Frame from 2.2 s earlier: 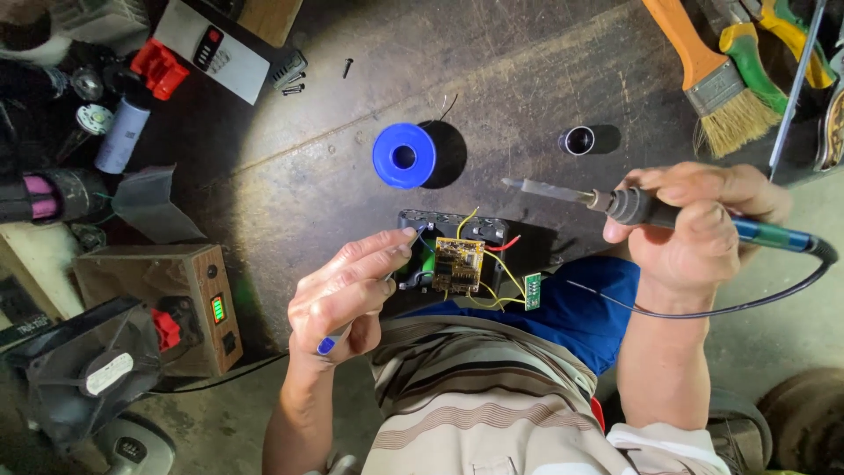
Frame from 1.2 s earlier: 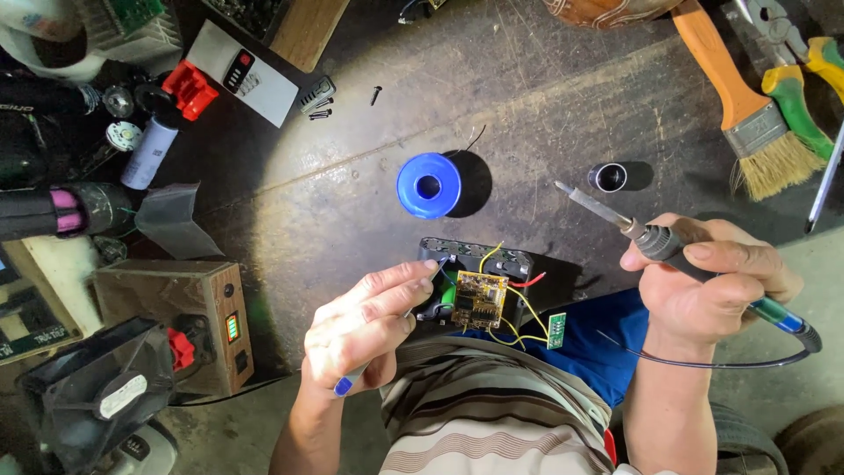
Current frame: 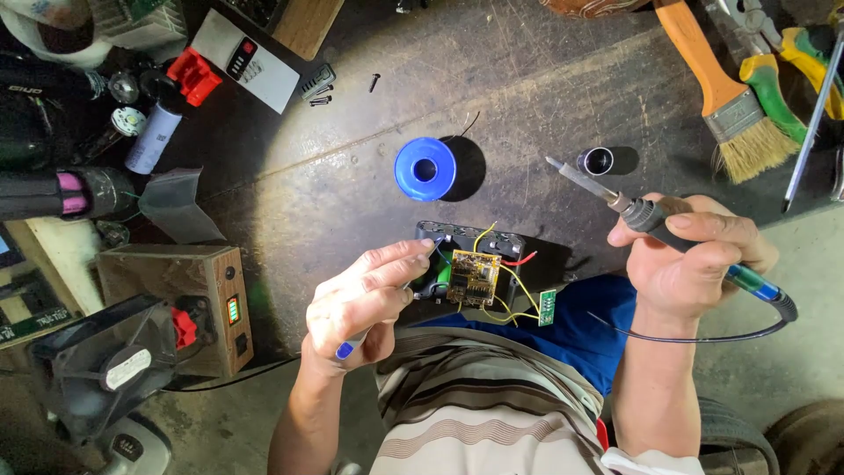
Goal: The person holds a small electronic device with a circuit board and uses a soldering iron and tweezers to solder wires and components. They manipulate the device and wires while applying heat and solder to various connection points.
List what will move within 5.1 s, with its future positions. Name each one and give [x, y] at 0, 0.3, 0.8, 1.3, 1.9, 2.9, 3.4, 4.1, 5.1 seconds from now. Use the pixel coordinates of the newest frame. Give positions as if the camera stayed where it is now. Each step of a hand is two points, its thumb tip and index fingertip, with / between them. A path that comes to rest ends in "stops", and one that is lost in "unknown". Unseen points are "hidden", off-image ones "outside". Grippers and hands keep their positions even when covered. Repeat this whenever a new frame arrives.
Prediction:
blue-handled soldering iron: [663, 228] [663, 227] [663, 226] [664, 224] [664, 221] [658, 213] [666, 252] [606, 278] [611, 265]
metal tweezers with blue end: [355, 340] [355, 341] [355, 340] [362, 320] [420, 248] [401, 275] [332, 304] [371, 345] [371, 326]
green battery pack with circuit board and wires: [468, 269] [468, 269] [468, 269] [468, 269] [468, 269] [468, 269] [468, 269] [466, 270] [486, 255]
left hand: [382, 293]/[402, 303] [379, 294]/[403, 302] [377, 288]/[403, 302] [349, 324]/[396, 308] [426, 249]/[440, 238] [430, 265]/[431, 258] [366, 296]/[373, 292] [406, 330]/[395, 309] [406, 314]/[393, 296]
right hand: [726, 230]/[671, 234] [719, 213]/[674, 234] [703, 209]/[685, 228] [701, 210]/[710, 222] [730, 240]/[695, 224] [721, 234]/[672, 218] [666, 325]/[666, 259] [507, 325]/[587, 302] [523, 292]/[595, 281]

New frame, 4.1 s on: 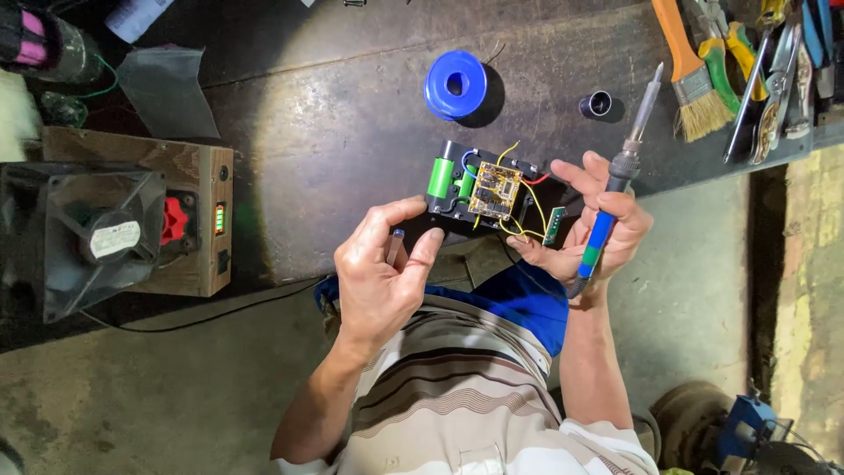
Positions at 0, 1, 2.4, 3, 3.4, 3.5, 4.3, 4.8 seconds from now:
blue-handled soldering iron: [617, 185] [614, 183] [629, 174] [645, 178] [656, 185] [656, 185] [578, 218] [597, 234]
metal tweezers with blue end: [394, 248] [397, 226] [381, 139] [385, 157] [413, 190] [417, 205] [401, 268] [465, 300]
green battery pack with circuit board and wires: [483, 189] [491, 183] [498, 149] [488, 163] [486, 178] [483, 179] [474, 187] [499, 208]
left hand: [433, 233]/[423, 211] [434, 216]/[425, 195] [470, 169]/[406, 131] [455, 204]/[405, 164] [456, 219]/[420, 182] [460, 223]/[425, 181] [432, 259]/[430, 259] [496, 291]/[493, 291]
right hand: [515, 244]/[603, 203] [527, 217]/[600, 197] [550, 201]/[615, 189] [566, 210]/[634, 192] [581, 213]/[645, 202] [580, 215]/[647, 202] [521, 246]/[567, 241] [503, 273]/[586, 248]

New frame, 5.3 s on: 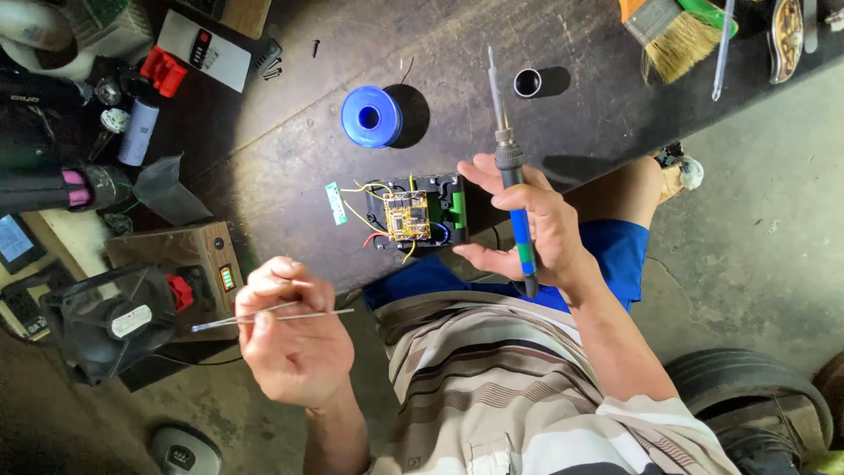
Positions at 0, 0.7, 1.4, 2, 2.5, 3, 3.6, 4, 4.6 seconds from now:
blue-handled soldering iron: [512, 177] [446, 117] [450, 110] [446, 108] [443, 118] [453, 123] [456, 124] [459, 125] [593, 206]
metal tweezers with blue end: [270, 317] [328, 212] [337, 209] [327, 214] [339, 214] [346, 207] [346, 212] [348, 209] [349, 198]
left hand: [262, 320]/[287, 290] [333, 212]/[328, 200] [361, 207]/[332, 198] [345, 208]/[327, 206] [354, 211]/[345, 204] [370, 204]/[350, 199] [366, 205]/[355, 203] [370, 203]/[355, 202] [361, 195]/[343, 198]
right hand: [460, 254]/[500, 204] [421, 161]/[437, 137] [419, 176]/[440, 120] [424, 166]/[436, 123] [411, 171]/[427, 132] [419, 174]/[436, 140] [420, 173]/[438, 143] [423, 175]/[443, 144] [555, 227]/[602, 231]

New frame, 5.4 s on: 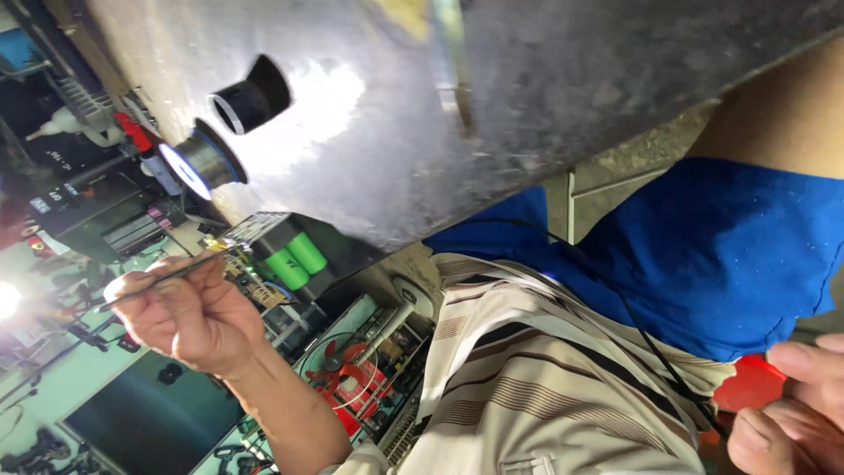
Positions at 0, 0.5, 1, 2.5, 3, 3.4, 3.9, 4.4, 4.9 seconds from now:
blue-handled soldering iron: [640, 393] [806, 448] [684, 461] [213, 376] [218, 368] [215, 370] stops
metal tweezers with blue end: [166, 277] [157, 278] [158, 282] [140, 318] [140, 322] [131, 331] [141, 325] [147, 345] [81, 391]
left hand: [170, 282]/[144, 281] [161, 281]/[143, 280] [168, 280]/[144, 282] [148, 313]/[137, 321] [149, 313]/[134, 330] [136, 326]/[133, 340] [147, 316]/[138, 333] [137, 342]/[150, 331] [138, 336]/[1, 447]
right hand: [751, 417]/[803, 346] [669, 421]/[731, 461] outside [211, 340]/[201, 343] [215, 336]/[207, 336] [208, 339]/[206, 334] stops

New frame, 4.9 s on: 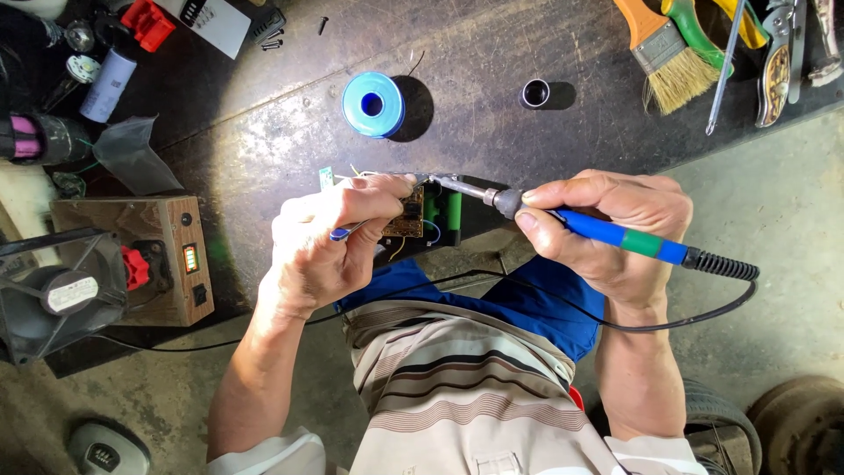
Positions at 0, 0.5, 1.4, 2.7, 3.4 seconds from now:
metal tweezers with blue end: [352, 227] [354, 231] [367, 243] [393, 229] [395, 229]
left hand: [371, 204]/[345, 235] [377, 202]/[397, 211] [370, 215]/[402, 219] [359, 211]/[411, 205] [359, 215]/[403, 197]

